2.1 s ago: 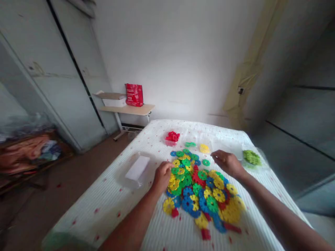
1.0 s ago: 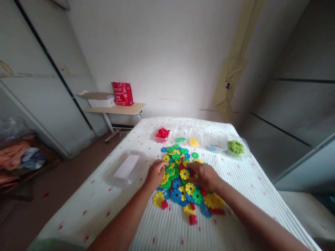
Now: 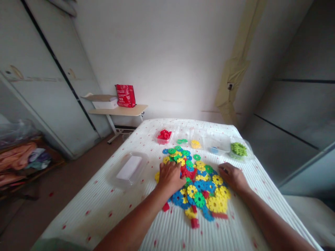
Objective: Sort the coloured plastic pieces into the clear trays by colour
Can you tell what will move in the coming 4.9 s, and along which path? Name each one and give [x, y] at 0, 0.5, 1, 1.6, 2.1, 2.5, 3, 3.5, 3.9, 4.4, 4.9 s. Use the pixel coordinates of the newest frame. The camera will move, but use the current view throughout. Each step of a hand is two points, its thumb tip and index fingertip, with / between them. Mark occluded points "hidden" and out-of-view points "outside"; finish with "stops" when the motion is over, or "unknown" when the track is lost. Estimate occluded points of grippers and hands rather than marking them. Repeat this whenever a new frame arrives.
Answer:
bunch of red plastic pegs: [187, 173] [187, 173] [187, 173] [188, 169] [183, 170] [187, 163] [193, 167] [185, 160] [163, 131] hidden hidden
left hand: [183, 176]/[181, 167] [189, 172]/[190, 162] [192, 175]/[188, 165] [185, 172]/[185, 167] [180, 174]/[182, 170] [186, 164]/[185, 160] [193, 170]/[187, 162] [184, 164]/[181, 159] [164, 135]/[160, 131] [168, 167]/[168, 160] [175, 211]/[173, 176]

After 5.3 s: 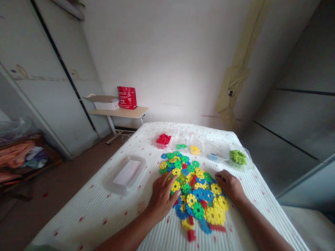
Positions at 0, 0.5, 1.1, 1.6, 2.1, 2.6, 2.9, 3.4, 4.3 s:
green plastic flower discs: [195, 164] [195, 164] [195, 163] [199, 166] [194, 168] [212, 164] [211, 169] [209, 174] [190, 145]
left hand: [176, 191]/[177, 176] [163, 168]/[167, 163] [172, 166]/[173, 161] [170, 168]/[172, 168] stops
right hand: [218, 177]/[216, 179] [214, 173]/[210, 172] [195, 165]/[194, 163] [202, 167]/[197, 163] [195, 171]/[191, 168] [210, 167]/[208, 166] [209, 173]/[206, 171] [210, 178]/[206, 172] [188, 147]/[191, 145]

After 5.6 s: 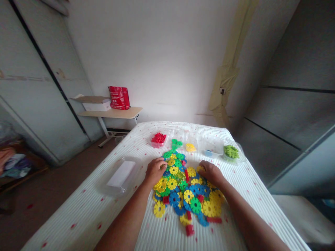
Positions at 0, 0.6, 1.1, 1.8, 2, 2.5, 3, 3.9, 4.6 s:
yellow plastic flower discs: [200, 169] [192, 170] [202, 164] [214, 181] [213, 180] [195, 144] stops
blue plastic flower discs: hidden hidden [208, 179] [208, 179] [208, 179] [208, 179] [208, 179] [212, 181] [219, 178]
right hand: [201, 171]/[199, 168] [192, 170]/[190, 170] [202, 165]/[206, 165] [218, 185]/[213, 180] [214, 182]/[213, 178] [203, 147]/[203, 143] [221, 181]/[221, 179] [216, 189]/[209, 179] [218, 183]/[215, 179]

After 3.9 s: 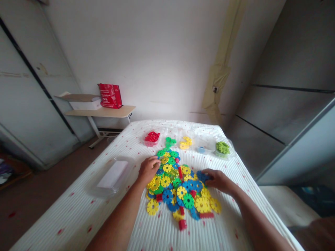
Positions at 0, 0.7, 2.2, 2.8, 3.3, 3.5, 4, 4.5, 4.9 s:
blue plastic flower discs: [204, 176] [211, 173] [205, 144] stops
left hand: [158, 164]/[161, 163] [158, 164]/[161, 163] [158, 164]/[161, 163] [166, 164]/[170, 164] [168, 161]/[172, 160] [160, 161]/[165, 160] [170, 168]/[175, 165] [179, 168]/[182, 168] [186, 171]/[189, 173]
right hand: [208, 184]/[201, 175] [210, 178]/[208, 174] [204, 159]/[203, 153] [196, 196]/[191, 180] [195, 164]/[192, 157] [203, 162]/[200, 160] [201, 165]/[198, 167] stops

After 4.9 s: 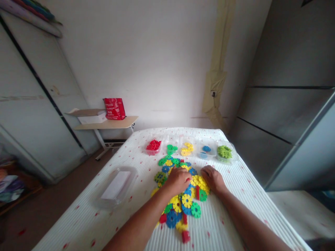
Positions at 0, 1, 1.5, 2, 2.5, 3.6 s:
bunch of red plastic sticks: [188, 178] [185, 179] [184, 180] [185, 179] [174, 166] hidden
left hand: [187, 179]/[190, 181] [183, 179]/[187, 177] [179, 176]/[181, 180] [181, 179]/[184, 181] [168, 166]/[168, 168] [182, 163]/[187, 163]

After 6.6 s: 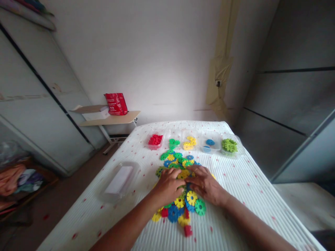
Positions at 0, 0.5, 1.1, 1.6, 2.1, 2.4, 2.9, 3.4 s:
small bunch of red plastic pegs: hidden [168, 198] [168, 198] [168, 198] [168, 198] [168, 203] [163, 196] [165, 186]
left hand: [181, 189]/[186, 186] [164, 177]/[169, 175] [170, 185]/[175, 178] [171, 189]/[174, 188] [167, 186]/[173, 187] [175, 208]/[175, 187] [175, 198]/[178, 184] [170, 181]/[172, 175]
right hand: [192, 185]/[186, 180] [195, 178]/[194, 180] [186, 195]/[182, 191] [184, 199]/[175, 188] [190, 184]/[186, 184] [185, 189]/[182, 189] [188, 184]/[188, 186] [186, 189]/[186, 181]

